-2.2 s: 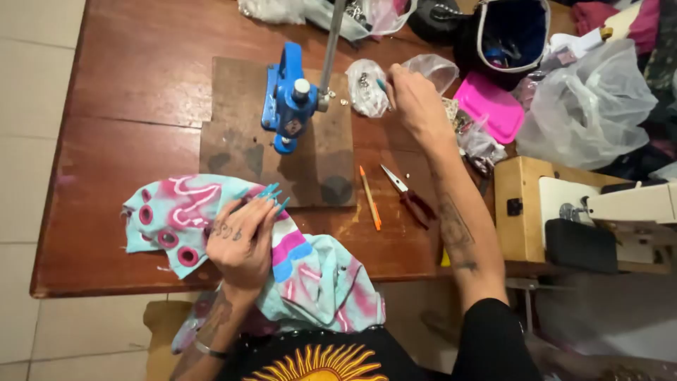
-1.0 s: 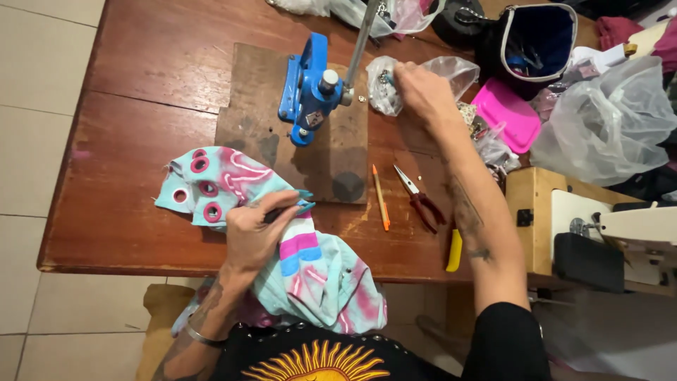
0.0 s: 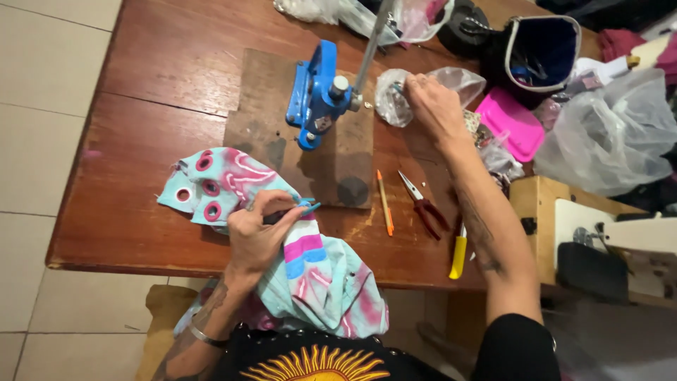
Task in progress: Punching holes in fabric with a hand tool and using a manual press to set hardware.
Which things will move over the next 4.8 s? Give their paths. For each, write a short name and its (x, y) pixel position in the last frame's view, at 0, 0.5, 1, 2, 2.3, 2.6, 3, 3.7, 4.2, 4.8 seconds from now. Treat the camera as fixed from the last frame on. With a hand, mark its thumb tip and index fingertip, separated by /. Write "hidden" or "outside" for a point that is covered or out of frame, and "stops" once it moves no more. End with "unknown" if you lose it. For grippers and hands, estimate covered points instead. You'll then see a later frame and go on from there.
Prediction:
mint and pink patterned garment: (300, 249) (300, 248) (298, 249) (293, 249) (292, 251) (291, 251) (294, 248) (281, 253) stops
right hand: (410, 89)/(409, 85) (346, 157)/(348, 151) (343, 158)/(347, 150) (362, 164)/(365, 163) (340, 164)/(349, 157) (335, 177)/(337, 172) (320, 218)/(309, 209) (314, 215)/(306, 205) (320, 209)/(309, 204) (309, 210)/(303, 202)

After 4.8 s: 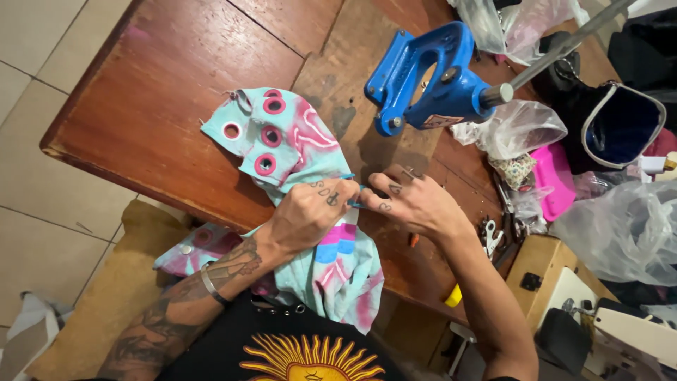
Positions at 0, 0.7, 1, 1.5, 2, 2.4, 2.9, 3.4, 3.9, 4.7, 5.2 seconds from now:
mint and pink patterned garment: (328, 239) (326, 240) (326, 239) (327, 240) (327, 239) (328, 245) (332, 239) (339, 243) (355, 277) (382, 333) outside
left hand: (351, 197)/(355, 193) (346, 195)/(353, 197) (343, 194)/(352, 198) (351, 193)/(354, 200) (353, 196)/(353, 198) (352, 199)/(356, 200) (349, 197)/(349, 202) (348, 195)/(353, 210) (387, 246)/(379, 251) (353, 379)/(355, 355) outside
right hand: (373, 207)/(365, 194) (382, 210)/(360, 195) (385, 210)/(364, 197) (381, 210)/(366, 200) (383, 208)/(367, 198) (378, 202)/(365, 196) (366, 196)/(359, 193) (368, 198)/(361, 197) (404, 192)/(392, 174) (450, 244)/(456, 230) (518, 312)/(540, 318)

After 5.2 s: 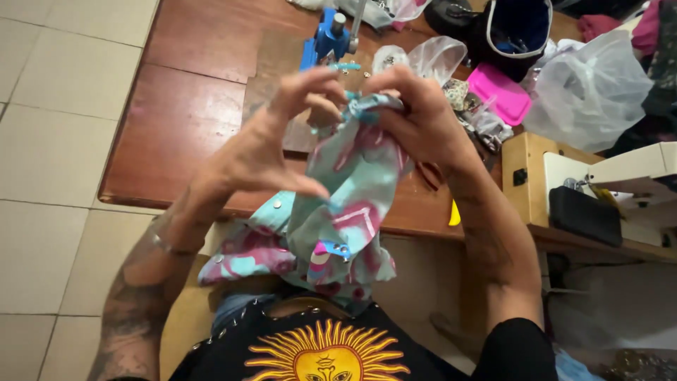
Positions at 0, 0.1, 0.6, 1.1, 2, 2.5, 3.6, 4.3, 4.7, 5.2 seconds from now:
mint and pink patterned garment: (333, 217) (333, 215) (313, 203) (318, 170) (319, 175) (320, 175) (315, 162) (321, 158) (323, 167) (318, 161)
left hand: (336, 204)/(332, 72) (342, 166)/(336, 79) (309, 134)/(308, 132) (303, 90)/(299, 86) (298, 81)/(292, 78) (289, 85)/(285, 79) (289, 54)/(289, 67) (283, 73)/(277, 82) (295, 71)/(295, 85) (286, 70)/(287, 79)
right hand: (367, 104)/(367, 92) (355, 101)/(359, 82) (344, 144)/(342, 136) (333, 63)/(331, 61) (340, 107)/(335, 76) (333, 79)/(338, 49) (363, 67)/(366, 57) (336, 72)/(333, 82) (338, 69)/(338, 74) (337, 73)/(340, 83)

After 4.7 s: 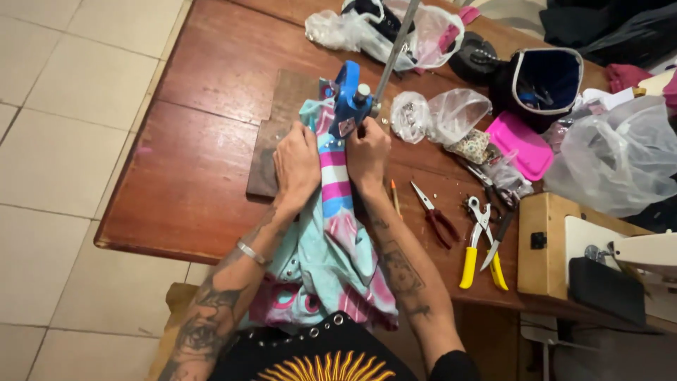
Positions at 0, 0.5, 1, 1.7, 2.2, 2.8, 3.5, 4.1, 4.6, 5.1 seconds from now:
mint and pink patterned garment: (330, 228) (325, 222) (326, 217) (321, 217) (319, 216) (316, 211) (318, 205) (316, 203) (318, 202) (321, 205)
left hand: (307, 129)/(307, 141) (298, 129)/(299, 135) (298, 112)/(296, 122) (310, 114)/(303, 123) (304, 113)/(295, 121) (306, 105)/(299, 115) (308, 107)/(298, 116) (318, 136)/(328, 114) (334, 139)/(333, 119) (336, 140)/(334, 130)
right hand: (353, 124)/(353, 129) (352, 129)/(355, 139) (360, 123)/(356, 133) (359, 132)/(361, 145) (356, 127)/(355, 139) (332, 150)/(341, 137) (334, 144)/(334, 136) (333, 144)/(335, 137) (337, 147)/(336, 139) (363, 142)/(365, 140)

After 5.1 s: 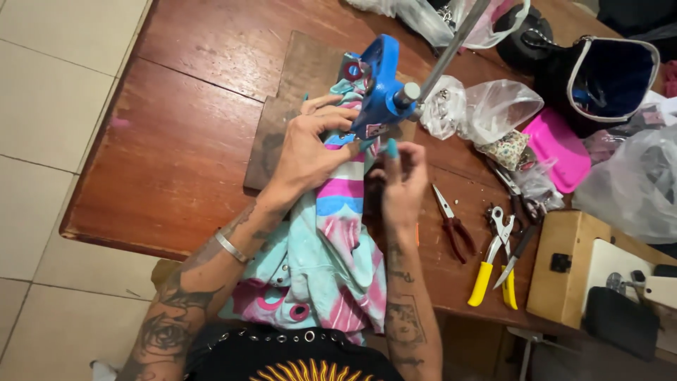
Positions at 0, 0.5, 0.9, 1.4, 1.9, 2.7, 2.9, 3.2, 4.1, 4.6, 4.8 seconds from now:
mint and pink patterned garment: (332, 222) (331, 221) (332, 223) (335, 230) (336, 237) (322, 247) (320, 243) (314, 244) (319, 245) (325, 225) (331, 224)
metal lever of blue hand press: (452, 49) (452, 49) (452, 49) (452, 49) (475, 30) (367, 219) (350, 219) (340, 218) (431, 152) (455, 42) (455, 42)
left hand: (359, 145)/(358, 132) (358, 149)/(359, 122) (363, 143)/(357, 127) (364, 142)/(354, 117) (367, 143)/(348, 117) (357, 147)/(339, 116) (355, 149)/(335, 118) (350, 146)/(329, 116) (359, 146)/(336, 117) (306, 131)/(297, 111) (331, 130)/(325, 134)
right hand: (391, 150)/(393, 146) (381, 143)/(369, 159) (378, 148)/(367, 161) (377, 149)/(376, 147) outside outside/(436, 353) outside/(375, 368) outside/(350, 369) (604, 90)/(648, 100) (489, 46)/(467, 60) (393, 137)/(385, 151)

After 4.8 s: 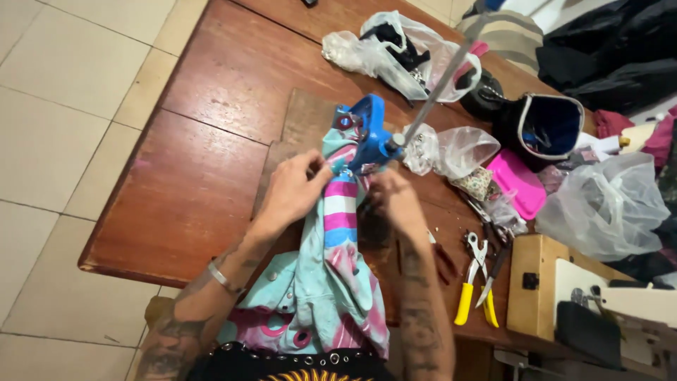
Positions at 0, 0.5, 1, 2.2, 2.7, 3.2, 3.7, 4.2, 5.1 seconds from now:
mint and pink patterned garment: (330, 249) (338, 242) (348, 263) (344, 329) outside outside (374, 361) (372, 351) outside
left hand: (330, 167)/(324, 171) (346, 151)/(343, 160) (341, 191)/(337, 207) (366, 276)/(373, 246) outside/(508, 345) outside (470, 295)/(486, 288) (444, 286)/(442, 282) (468, 366)/(458, 346)
right hand: (381, 173)/(374, 184) (379, 158)/(374, 171) (392, 195)/(382, 210) (381, 336)/(380, 326) (474, 295)/(464, 289) (481, 337)/(475, 324) (472, 294)/(489, 289) (460, 304)/(482, 312) (452, 348)/(457, 344)

